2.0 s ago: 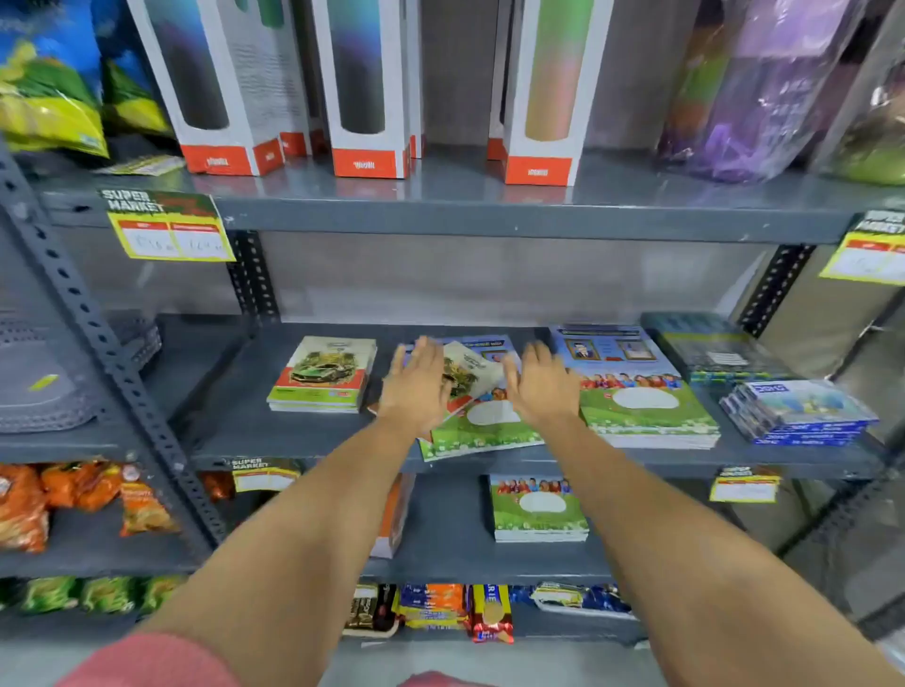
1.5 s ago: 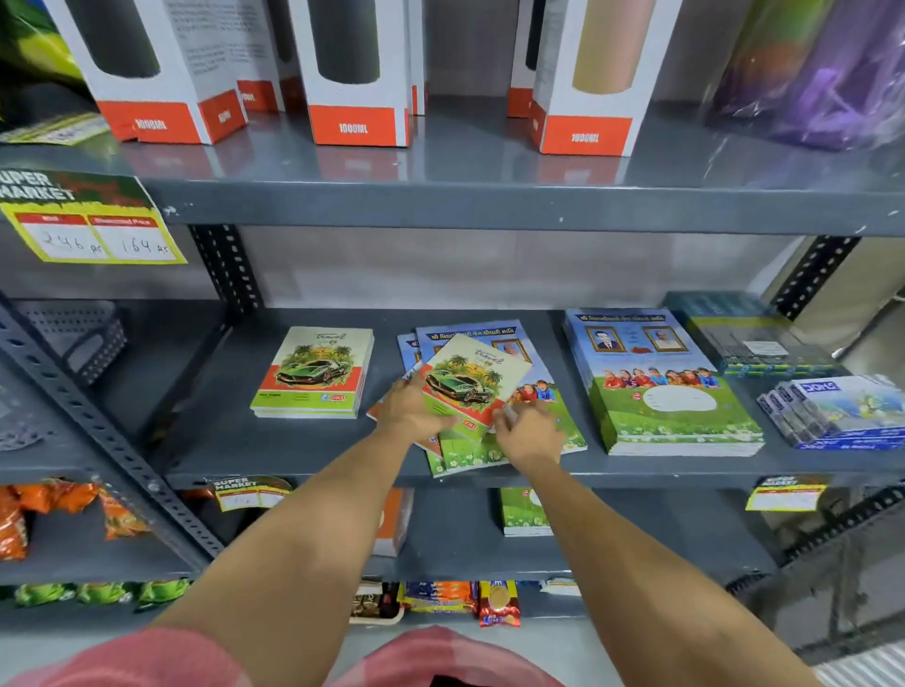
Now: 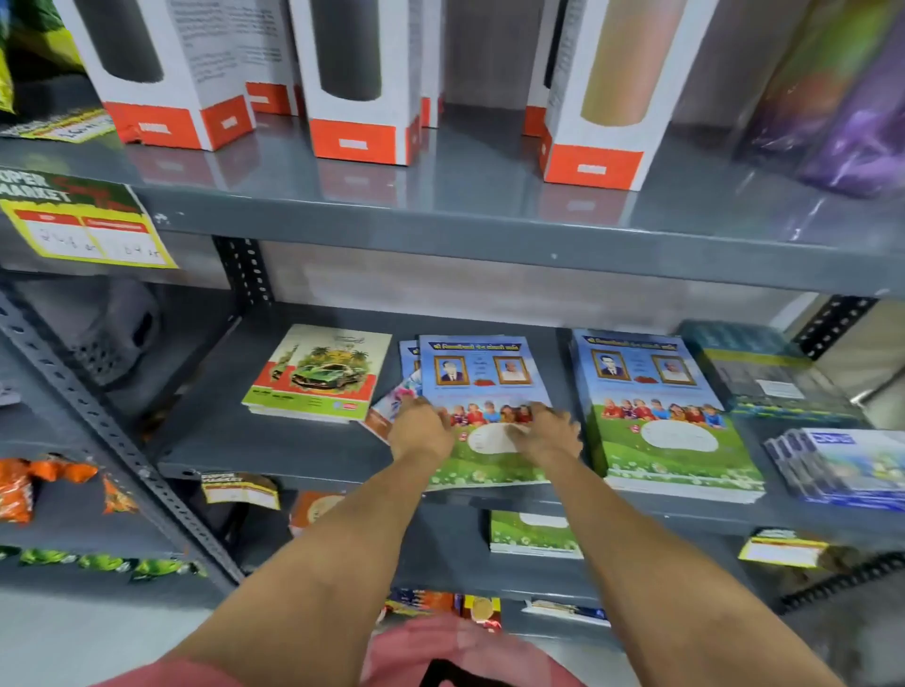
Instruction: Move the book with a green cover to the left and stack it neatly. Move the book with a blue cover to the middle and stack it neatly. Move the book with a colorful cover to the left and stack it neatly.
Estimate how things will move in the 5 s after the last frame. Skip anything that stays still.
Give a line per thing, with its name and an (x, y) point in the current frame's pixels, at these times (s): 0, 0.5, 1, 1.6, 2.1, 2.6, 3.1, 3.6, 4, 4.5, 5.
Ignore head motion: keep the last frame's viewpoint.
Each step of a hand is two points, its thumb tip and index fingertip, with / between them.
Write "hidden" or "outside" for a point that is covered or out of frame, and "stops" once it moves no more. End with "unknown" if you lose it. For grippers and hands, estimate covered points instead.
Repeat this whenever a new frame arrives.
blue and green portrait notebook: (484, 405) (581, 383) (549, 395) (661, 410) (661, 410) (661, 410) (661, 410) (661, 410) (661, 410) hidden hidden
blue and green portrait notebook: (410, 360) (410, 360) (410, 360) (410, 360) (410, 360) (410, 360) (410, 360) (468, 406) (507, 351) (647, 416) (654, 417)
colorful bird-cover book: (393, 408) (393, 408) (393, 408) (447, 412) (464, 402) (341, 389) (316, 393) stops
stack of blue and green notebooks: (660, 412) (660, 412) (660, 412) (660, 412) (660, 412) (660, 412) (660, 412) (660, 412) (660, 412) (660, 412) (649, 436)
left hand: (443, 409)/(417, 406) (532, 388)/(530, 380) (499, 411)/(495, 402) (445, 415)/(417, 387) (430, 388)/(403, 395) (298, 381)/(273, 380) (368, 368)/(349, 352) (424, 410)/(400, 408) (448, 354)/(452, 358) (604, 414)/(584, 414) (593, 380)/(563, 398)
right hand: (506, 428)/(528, 411) (639, 407)/(642, 393) (597, 417)/(603, 405) (480, 431)/(502, 417) (484, 392)/(501, 381) (349, 387)/(372, 376) (429, 361)/(448, 346) (490, 422)/(508, 405) (551, 368)/(561, 351) (693, 444)/(709, 432) (746, 408)/(745, 442)

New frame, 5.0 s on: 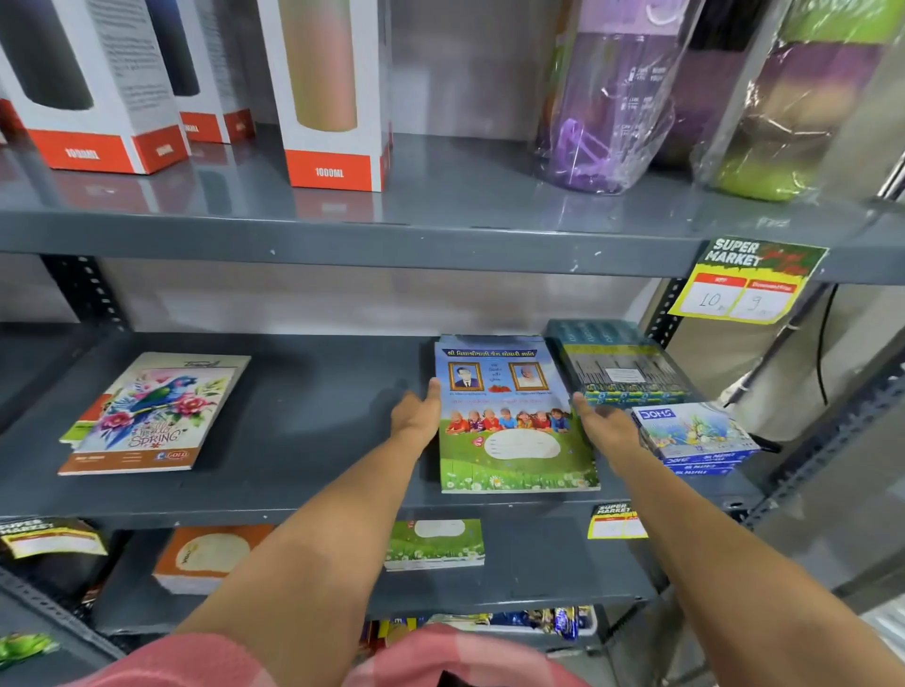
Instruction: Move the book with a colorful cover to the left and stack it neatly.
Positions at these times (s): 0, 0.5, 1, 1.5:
stack of blue and green notebooks: (511, 431) (550, 424) (572, 445) (584, 490)
left hand: (435, 379)/(419, 401) (493, 374)/(461, 396) (495, 505)/(469, 397) (513, 464)/(461, 403)
right hand: (575, 392)/(584, 425) (546, 393)/(555, 409) (565, 506)/(569, 394) (555, 469)/(577, 396)

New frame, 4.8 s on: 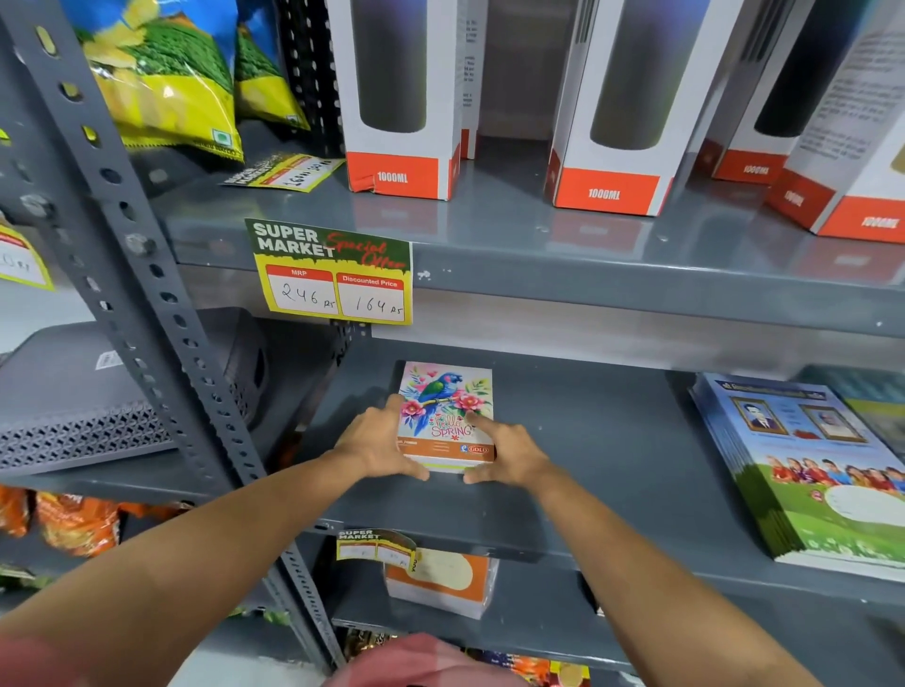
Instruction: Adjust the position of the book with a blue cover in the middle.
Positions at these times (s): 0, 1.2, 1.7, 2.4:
blue and green portrait notebook: (817, 466) (817, 466) (817, 466) (852, 474)
colorful bird-cover book: (445, 411) (524, 421) (550, 427) (557, 428)
stack of small green books: (444, 466) (521, 475) (544, 481) (551, 482)
stack of blue and green notebooks: (817, 558) (817, 558) (817, 558) (873, 568)
left hand: (429, 472)/(404, 414) (483, 431)/(487, 416) (513, 423)/(497, 401) (767, 462)/(735, 455)
right hand: (463, 481)/(467, 416) (569, 438)/(563, 427) (622, 441)/(619, 429) outside

